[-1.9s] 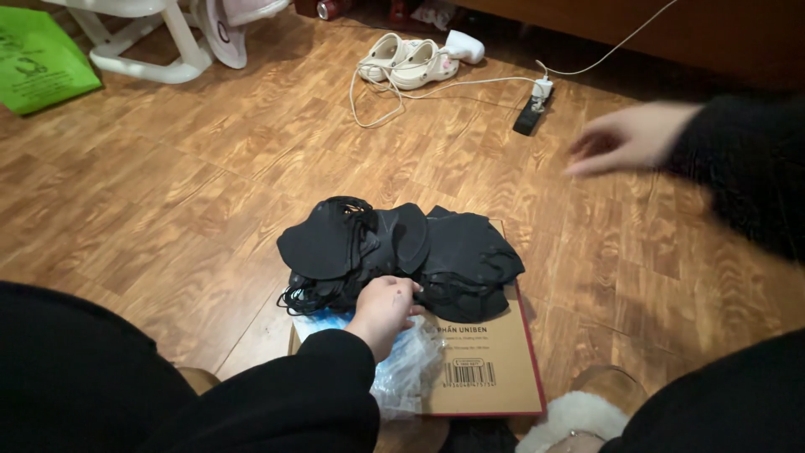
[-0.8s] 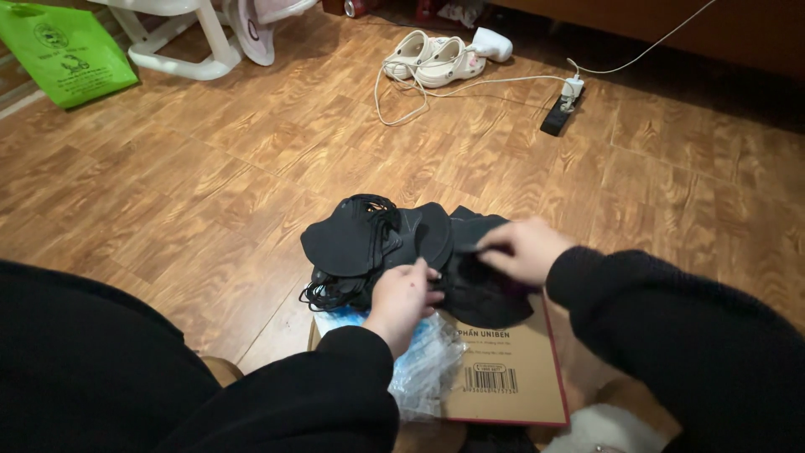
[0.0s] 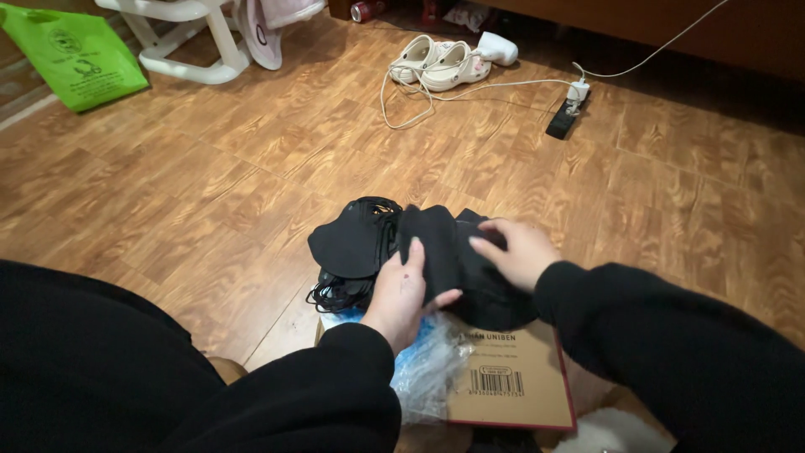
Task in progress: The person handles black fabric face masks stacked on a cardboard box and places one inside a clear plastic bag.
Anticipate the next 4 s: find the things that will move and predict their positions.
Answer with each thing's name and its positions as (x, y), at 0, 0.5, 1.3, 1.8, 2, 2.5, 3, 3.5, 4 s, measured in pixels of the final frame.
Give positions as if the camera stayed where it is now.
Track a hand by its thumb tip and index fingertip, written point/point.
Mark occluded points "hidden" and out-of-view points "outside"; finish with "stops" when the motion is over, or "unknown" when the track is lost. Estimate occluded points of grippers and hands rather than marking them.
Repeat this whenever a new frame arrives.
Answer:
black fabric face mask: (430, 252) (417, 249) (416, 249) (420, 247) (421, 243) (420, 252) (423, 228) hidden hidden
black fabric face mask: hidden (487, 248) (488, 249) (496, 230) (501, 226) (493, 215) (464, 248) (450, 246) (449, 249)
left hand: (418, 232)/(432, 242) (401, 234)/(402, 246) (403, 238)/(404, 250) (405, 240)/(407, 252) (401, 240)/(403, 250) (406, 241)/(409, 255) (431, 226)/(438, 248) (453, 243)/(451, 256) (453, 245)/(455, 261)
right hand: (472, 246)/(478, 234) (480, 292)/(481, 248) (488, 276)/(492, 272) (512, 211)/(510, 207) (516, 201)/(513, 194) (517, 186)/(520, 181) (478, 241)/(484, 226) (468, 239)/(463, 223) (462, 240)/(458, 222)

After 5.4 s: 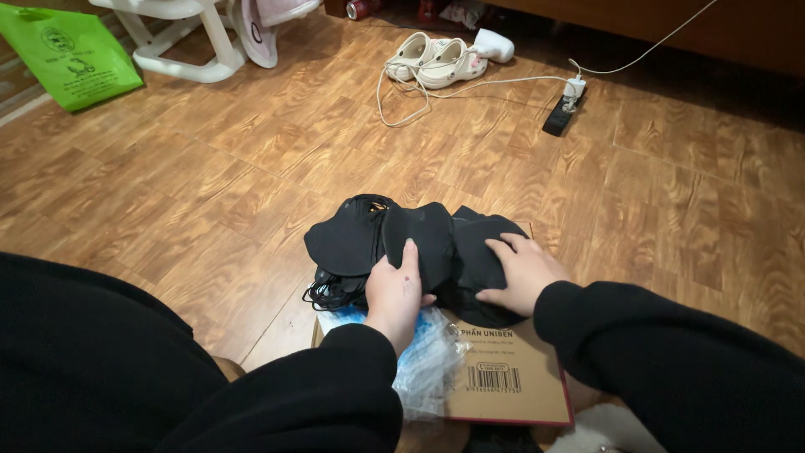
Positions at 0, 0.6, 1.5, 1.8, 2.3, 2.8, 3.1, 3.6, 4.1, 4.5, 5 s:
black fabric face mask: (419, 244) (423, 246) (424, 244) (425, 245) (410, 216) hidden hidden hidden hidden hidden hidden
black fabric face mask: (485, 249) (492, 252) (500, 246) (512, 230) (463, 214) (452, 233) (451, 234) (450, 236) (411, 233) stops
left hand: (409, 242)/(414, 259) (415, 245)/(416, 260) (416, 244)/(417, 258) (415, 242)/(417, 256) (415, 208)/(423, 230) (440, 211)/(455, 240) (444, 217)/(457, 242) (442, 224)/(453, 252) (390, 222)/(404, 240) (393, 224)/(404, 241) (397, 226)/(410, 245)
right hand: (480, 297)/(489, 241) (515, 269)/(521, 266) (503, 273)/(498, 242) (510, 225)/(508, 218) (479, 187)/(481, 174) (460, 214)/(463, 193) (461, 217)/(463, 196) (458, 227)/(455, 205) (482, 248)/(491, 233) (485, 284)/(510, 234) (494, 283)/(515, 252)

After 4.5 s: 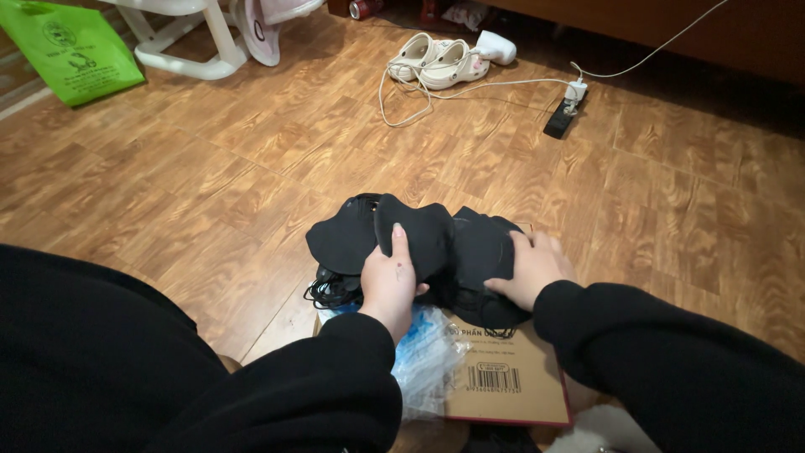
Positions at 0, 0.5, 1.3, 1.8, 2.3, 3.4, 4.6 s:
black fabric face mask: (483, 252) (486, 250) (537, 225) (486, 225) (469, 237) (455, 241) (427, 241)
left hand: (395, 224)/(406, 242) (400, 227)/(411, 246) (400, 226)/(411, 245) (417, 217)/(424, 240) (411, 204)/(456, 234) (469, 240)/(467, 259) (412, 230)/(421, 253)
right hand: (485, 286)/(510, 236) (495, 285)/(516, 254) (511, 211)/(523, 198) (491, 184)/(488, 169) (472, 205)/(478, 188) (453, 223)/(443, 198) (490, 280)/(518, 258)

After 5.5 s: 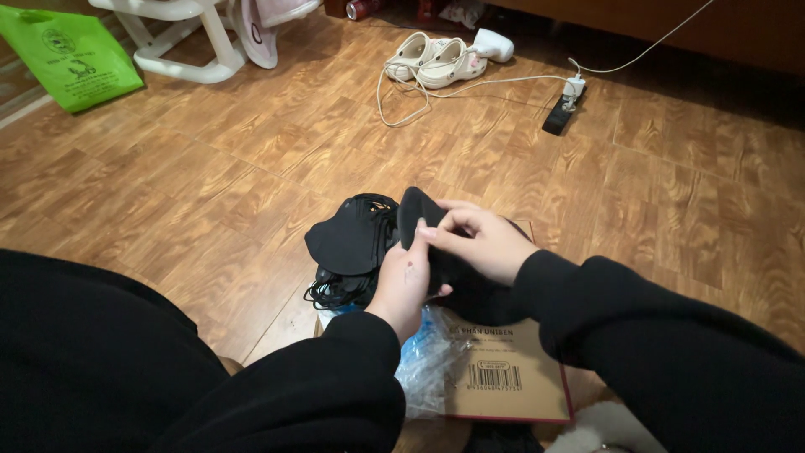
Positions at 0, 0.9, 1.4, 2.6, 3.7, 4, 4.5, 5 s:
black fabric face mask: (440, 242) (455, 231) (454, 239) (436, 237) (419, 241) (419, 236) (416, 218) (408, 207)
black fabric face mask: hidden hidden hidden hidden (479, 236) (459, 231) (463, 230) (452, 223)
left hand: (424, 220)/(438, 240) (405, 204)/(441, 229) (425, 206)/(449, 229) (420, 221)/(428, 248) (413, 231)/(420, 254) (417, 227)/(423, 248) (441, 215)/(453, 236) (400, 202)/(435, 226)
right hand: (431, 234)/(442, 237) (467, 198)/(467, 188) (460, 218)/(459, 199) (481, 244)/(478, 219) (489, 238)/(499, 242) (468, 223)/(477, 223) (449, 237)/(476, 187) (477, 192)/(480, 180)

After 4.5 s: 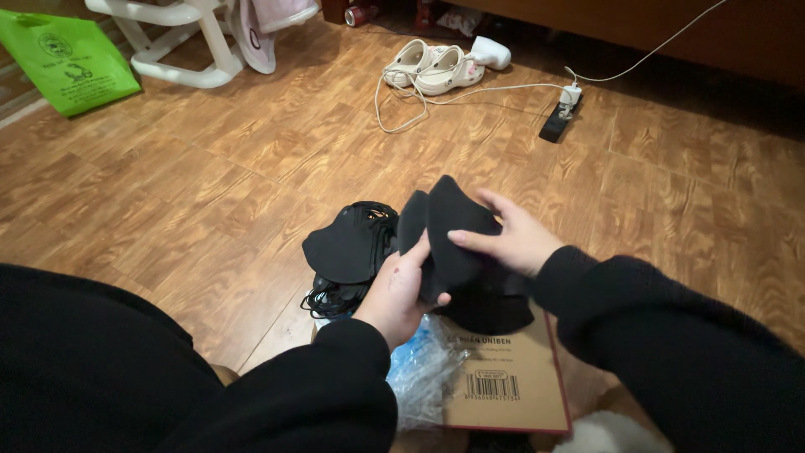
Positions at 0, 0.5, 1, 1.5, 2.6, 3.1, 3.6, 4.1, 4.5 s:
black fabric face mask: (459, 235) (448, 228) (444, 243) (442, 239) (433, 236) (428, 247) (432, 251) (404, 223) (416, 227)
black fabric face mask: hidden hidden hidden hidden hidden (493, 255) (494, 255) (439, 251) (458, 254)
left hand: (437, 221)/(449, 241) (396, 208)/(432, 231) (441, 219)/(449, 240) (449, 241)/(448, 252) (423, 220)/(429, 245) (419, 230)/(421, 251) (424, 234)/(423, 254) (419, 224)/(430, 244) (433, 223)/(446, 248)
right hand: (446, 243)/(472, 193) (473, 198)/(476, 186) (457, 229)/(456, 203) (440, 225)/(452, 197) (470, 253)/(480, 239) (505, 284)/(525, 245) (500, 268)/(522, 252) (437, 247)/(453, 245) (443, 249)/(458, 205)

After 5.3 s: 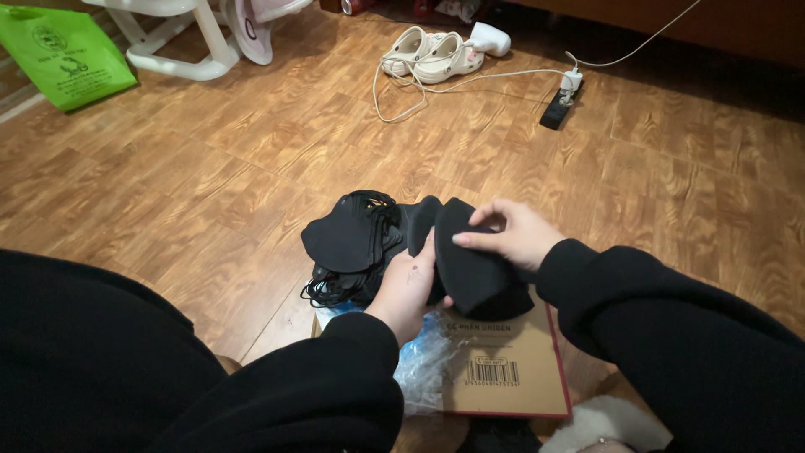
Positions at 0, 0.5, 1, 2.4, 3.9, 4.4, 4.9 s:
black fabric face mask: (421, 226) (415, 230) (404, 229) hidden hidden hidden hidden
black fabric face mask: (473, 255) (487, 249) (505, 233) (447, 242) (417, 242) (402, 221) hidden
black fabric face mask: hidden (452, 239) (475, 267) hidden (484, 249) (455, 193) (442, 230)
left hand: (437, 224)/(451, 251) (413, 221)/(420, 247) (386, 210)/(396, 229) (450, 216)/(450, 235) (412, 229)/(413, 253) (412, 207)/(416, 235) (375, 193)/(430, 217)
right hand: (455, 244)/(469, 224) (490, 233)/(513, 227) (508, 216)/(523, 215) (454, 205)/(451, 198) (490, 252)/(504, 241) (487, 163)/(496, 155) (457, 210)/(457, 189)

